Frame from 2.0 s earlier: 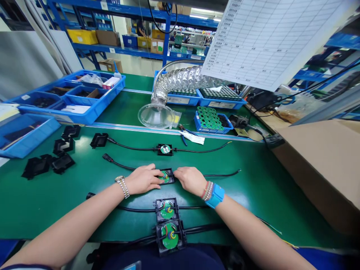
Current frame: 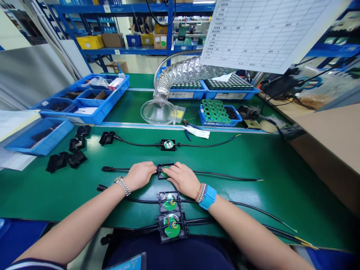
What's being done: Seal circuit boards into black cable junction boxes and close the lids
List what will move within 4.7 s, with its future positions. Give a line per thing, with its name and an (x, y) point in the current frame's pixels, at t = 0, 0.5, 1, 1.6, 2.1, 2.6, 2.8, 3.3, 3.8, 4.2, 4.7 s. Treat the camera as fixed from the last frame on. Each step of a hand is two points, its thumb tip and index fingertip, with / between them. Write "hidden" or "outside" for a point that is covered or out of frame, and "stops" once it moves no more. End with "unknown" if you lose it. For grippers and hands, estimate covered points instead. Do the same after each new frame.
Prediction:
black junction box with circuit board and cables: (165, 172) (165, 173) (168, 172) (167, 172) (167, 172) (167, 172) (167, 171) (172, 201) stops
black junction box with circuit board and cables: (168, 145) (168, 145) (168, 145) (168, 145) (168, 145) (168, 145) (168, 145) (168, 145) (168, 150) (168, 161) (167, 162)
left hand: (155, 171)/(154, 174) (154, 176)/(156, 171) (164, 180)/(169, 172) (161, 187)/(167, 174) (167, 208)/(175, 202) (162, 202)/(171, 195) (146, 179)/(147, 172) (140, 204)/(143, 202) (156, 152)/(159, 150) (154, 161)/(158, 159) (164, 155)/(161, 158)
right hand: (167, 179)/(163, 172) (172, 180)/(164, 168) (178, 171)/(174, 174) (186, 183)/(180, 175) (185, 202)/(182, 206) (187, 200)/(182, 198) (193, 178)/(189, 170) (208, 202)/(200, 196) (181, 153)/(178, 150) (184, 158)/(182, 155) (180, 165)/(178, 167)

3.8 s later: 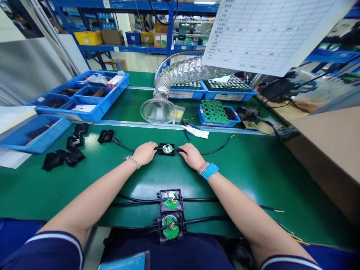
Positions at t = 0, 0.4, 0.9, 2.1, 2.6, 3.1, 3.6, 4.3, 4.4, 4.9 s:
black junction box with circuit board and cables: (167, 149) (167, 160) stops
left hand: (156, 151)/(158, 148) (154, 160)/(158, 158) (164, 154)/(161, 157) (163, 170)/(166, 166) (163, 169)/(166, 166) (163, 170)/(166, 167) (156, 164)/(161, 159) (155, 160)/(155, 164) (154, 161)/(155, 165) (154, 162)/(155, 161)
right hand: (180, 152)/(178, 149) (184, 157)/(182, 154) (180, 164)/(178, 166) (179, 160)/(177, 163) (179, 162)/(177, 164) (172, 168)/(167, 161) (167, 168)/(163, 163) (167, 168)/(161, 160) (165, 168)/(160, 162) (175, 168)/(170, 154)

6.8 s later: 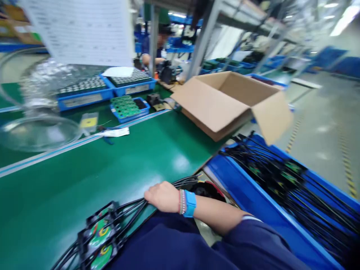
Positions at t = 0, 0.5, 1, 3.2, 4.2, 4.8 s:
black junction box with circuit board and cables: (100, 235) (202, 195) (299, 177) hidden hidden hidden
black junction box with circuit board and cables: (101, 224) (202, 185) (312, 171) hidden hidden hidden
black junction box with circuit board and cables: (98, 245) (203, 203) (284, 182) hidden hidden hidden
stacked black junction boxes with cables: (102, 256) (205, 211) (274, 187) hidden hidden hidden
black plastic box shell: outside outside outside outside outside (117, 185)
black plastic box shell: outside outside outside outside outside (93, 187)
black plastic box shell: outside outside outside outside outside (77, 219)
right hand: (150, 199)/(151, 199) (258, 188)/(256, 191) outside unknown

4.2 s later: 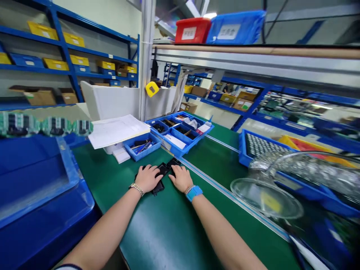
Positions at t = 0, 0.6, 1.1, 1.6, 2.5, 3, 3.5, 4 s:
black plastic box shell: (174, 166) outside hidden hidden hidden hidden hidden hidden
black plastic box shell: (163, 168) outside outside stops
black plastic box shell: (157, 186) outside outside outside outside outside stops
black plastic box shell: hidden hidden outside (269, 236) outside outside outside hidden
black plastic box shell: hidden hidden outside (275, 261) outside outside stops
strip of round green circuit boards with black cables: outside outside outside outside outside (159, 173) (215, 181) (337, 195)
left hand: (164, 176)/(162, 174) outside outside (260, 237)/(254, 235) outside (191, 193)/(188, 174) (245, 195)/(225, 174) outside
right hand: (171, 175)/(172, 166) outside outside outside outside outside outside outside

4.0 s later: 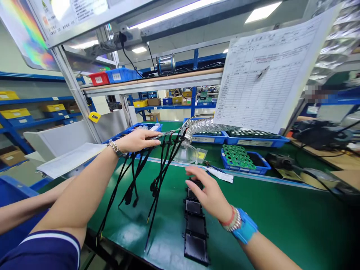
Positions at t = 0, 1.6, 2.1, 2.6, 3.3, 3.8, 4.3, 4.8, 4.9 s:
strip of round green circuit boards with black cables: (159, 136) (88, 147) (101, 151) (99, 151) (94, 152) (100, 145) (109, 142) (118, 132) (111, 133)
left hand: (160, 143)/(163, 135) (108, 146)/(113, 140) (118, 150)/(125, 140) (121, 148)/(124, 142) (119, 148)/(122, 141) (125, 140)/(128, 134) (130, 142)/(132, 130) (161, 182)/(158, 154) (170, 178)/(165, 148)
right hand: (189, 182)/(185, 172) (158, 154)/(163, 162) (143, 170)/(144, 160) (135, 174)/(135, 170) (143, 170)/(147, 168) (129, 193)/(139, 182) (149, 155)/(155, 157) (159, 139)/(169, 144) (157, 139)/(170, 143)

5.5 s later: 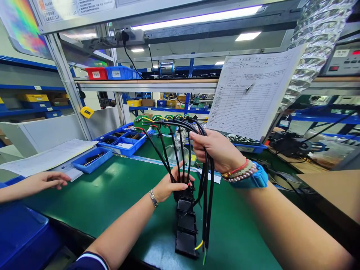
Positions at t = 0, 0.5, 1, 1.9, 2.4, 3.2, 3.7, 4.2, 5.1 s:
strip of round green circuit boards with black cables: (164, 121) (202, 184) (192, 230) (189, 229) (189, 229) (189, 229) (189, 229) (186, 245) (184, 264)
round green circuit board with two cables: hidden (204, 151) (194, 197) (192, 197) (198, 170) (188, 180) stops
round green circuit board with two cables: hidden (202, 164) (191, 209) (191, 211) (191, 211) (191, 211) (191, 211) (193, 212) (187, 190)
left hand: (187, 188)/(186, 162) (141, 166)/(156, 162) (140, 216)/(153, 201) (171, 204)/(169, 207) (176, 180)/(177, 183) (170, 178)/(168, 179) (171, 208)/(171, 209) (171, 216)/(168, 219) (167, 186)/(166, 187)
right hand: (186, 134)/(200, 139) (247, 194)/(254, 195) (253, 237)/(249, 228) (187, 203)/(189, 194) (223, 182)/(219, 182) (207, 187)/(207, 190) (191, 207)/(193, 206) (190, 216)/(192, 211) (203, 196)/(201, 196)

